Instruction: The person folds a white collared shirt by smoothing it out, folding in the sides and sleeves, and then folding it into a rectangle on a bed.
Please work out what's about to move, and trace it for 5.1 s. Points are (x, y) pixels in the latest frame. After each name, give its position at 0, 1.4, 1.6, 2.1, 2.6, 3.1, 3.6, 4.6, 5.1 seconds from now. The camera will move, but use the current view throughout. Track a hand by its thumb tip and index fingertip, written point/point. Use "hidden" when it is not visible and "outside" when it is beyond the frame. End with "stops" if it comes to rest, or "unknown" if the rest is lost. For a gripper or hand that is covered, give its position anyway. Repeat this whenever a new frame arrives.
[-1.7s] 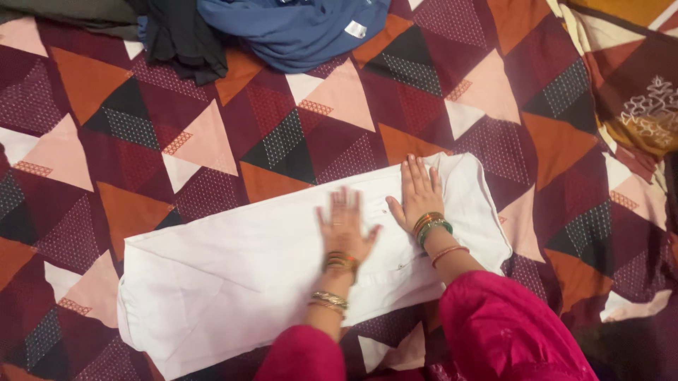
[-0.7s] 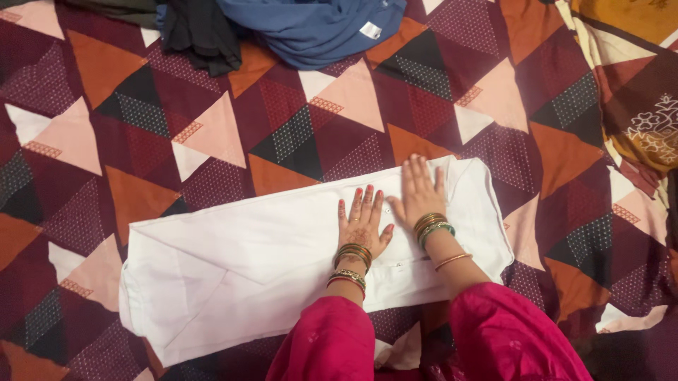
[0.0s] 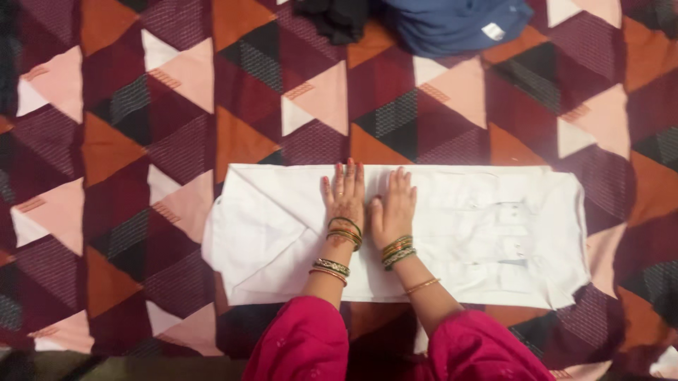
white collared shirt: (394, 233) (394, 233) (394, 233) (394, 233) (394, 233) (394, 233) (400, 235) (399, 228) (353, 239)
left hand: (374, 195)/(357, 162) (264, 186)/(244, 157) (236, 180)/(209, 155) (341, 218)/(324, 186) (344, 226)/(328, 194) (416, 244)/(408, 207) (517, 211)/(517, 173) (521, 202)/(516, 191) (445, 174)/(456, 182)
right hand: (376, 202)/(395, 173) (343, 198)/(357, 170) (344, 198)/(358, 171) (349, 199)/(364, 170) (412, 225)/(435, 195) (553, 312)/(558, 303) (530, 323)/(530, 316) (500, 287)/(510, 286) (473, 309)/(474, 303)

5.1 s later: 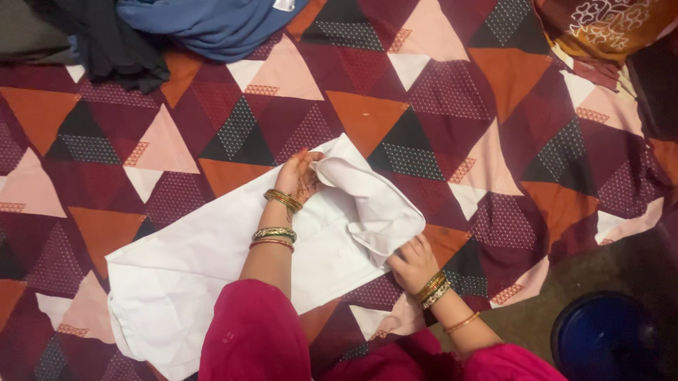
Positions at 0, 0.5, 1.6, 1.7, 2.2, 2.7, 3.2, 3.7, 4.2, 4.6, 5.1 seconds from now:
white collared shirt: (260, 254) (289, 239) (252, 241) (250, 241) (249, 255) (245, 254) (254, 256) (252, 251) (235, 248) (240, 254) (225, 255)
left hand: (306, 151)/(323, 153) (340, 154)/(350, 154) (320, 148)/(314, 144) (318, 150)/(312, 147) (378, 214)/(362, 178) (324, 194)/(290, 163) (367, 197)/(348, 158) (349, 194)/(326, 155) (285, 181)/(253, 155) (374, 197)/(341, 189) (247, 228)/(251, 209)
right hand: (392, 262)/(388, 255) (390, 241)/(394, 229) (365, 281)/(357, 272) (361, 287)/(358, 275) (369, 240)/(374, 207) (358, 259)/(380, 218) (336, 251)/(362, 211) (337, 283)/(371, 239) (365, 274)/(386, 242) (366, 245)/(371, 224) (225, 309)/(214, 279)

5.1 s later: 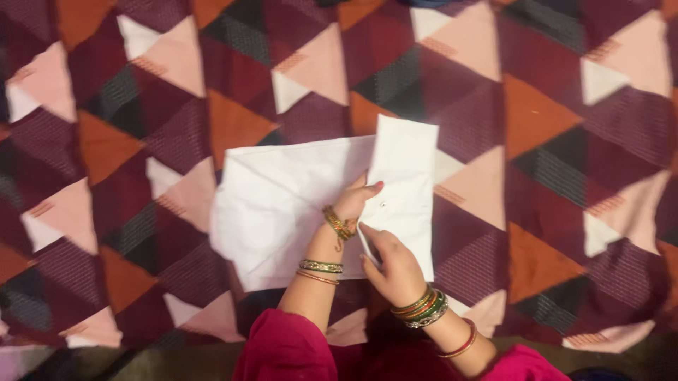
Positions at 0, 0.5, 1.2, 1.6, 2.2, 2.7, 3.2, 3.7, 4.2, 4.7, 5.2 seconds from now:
white collared shirt: (339, 201) (307, 199) (309, 198) (306, 202) (295, 190) (320, 159) (334, 181) (339, 183) (342, 193) (338, 195) (348, 195)
left hand: (382, 186)/(385, 169) (258, 188)/(265, 177) (262, 187)/(255, 177) (260, 203)/(233, 176) (269, 201)/(255, 183) (240, 167)/(269, 145) (234, 182)/(240, 172) (297, 206)/(292, 201) (294, 217)/(288, 212) (319, 196)/(321, 189) (339, 178)/(344, 174)
right hand: (363, 256)/(363, 223) (251, 260)/(240, 226) (309, 236)/(305, 216) (361, 208)/(381, 195) (331, 182)/(328, 170) (331, 227)/(303, 220) (390, 220)/(378, 198) (388, 144)/(393, 143) (390, 186)/(403, 170) (340, 200)/(327, 179) (360, 180)/(355, 169)

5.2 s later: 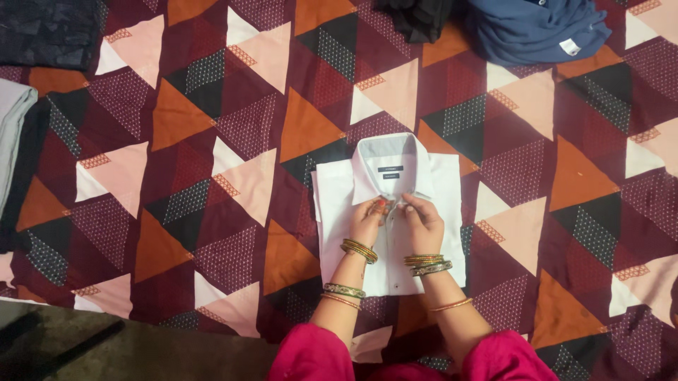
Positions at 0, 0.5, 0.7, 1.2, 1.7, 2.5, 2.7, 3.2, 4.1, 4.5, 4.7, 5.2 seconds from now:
white collared shirt: (390, 220) (392, 219) (389, 220) (386, 216) (386, 216) (392, 243) (393, 272) (401, 348) (205, 331) (109, 273) (76, 256) outside
left hand: (382, 202)/(385, 199) (381, 217)/(383, 203) (381, 224)/(390, 201) (384, 223)/(393, 194) (319, 218)/(306, 213) (332, 239)/(335, 223) (333, 255)/(338, 238) (317, 315)/(326, 292) (110, 310)/(127, 280) (12, 266)/(26, 229) outside outside
right hand: (409, 209)/(406, 197) (401, 209)/(399, 192) (401, 208)/(399, 193) (446, 228)/(447, 216) (468, 213)/(464, 211) (447, 237)/(442, 224) (453, 263)/(447, 247) (481, 335)/(471, 307) (295, 318)/(285, 286) (184, 249)/(175, 219) (144, 223)/(132, 191) (65, 129)/(52, 99)

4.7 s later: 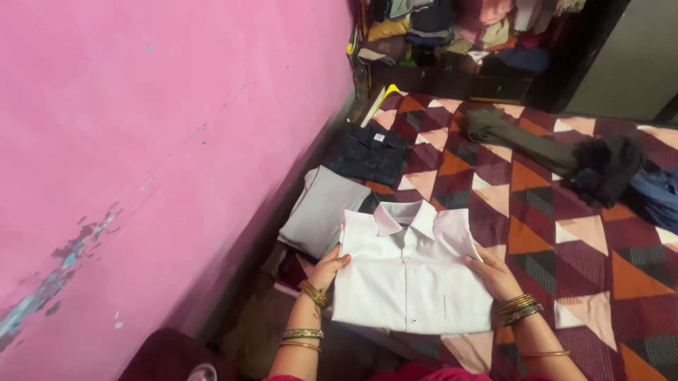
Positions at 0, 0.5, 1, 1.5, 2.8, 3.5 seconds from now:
white collared shirt: (409, 271) (389, 225) (362, 199) (352, 182) (357, 142) (367, 132)
left hand: (349, 255)/(352, 244) (332, 216)/(337, 208) (320, 181)/(330, 175) (319, 175)/(328, 174) (321, 163)/(317, 154) (336, 165)/(334, 146)
right hand: (467, 260)/(458, 245) (440, 214)/(433, 204) (411, 207)/(411, 199) (394, 190)/(395, 184) (385, 168)/(395, 163) (379, 180)/(392, 166)

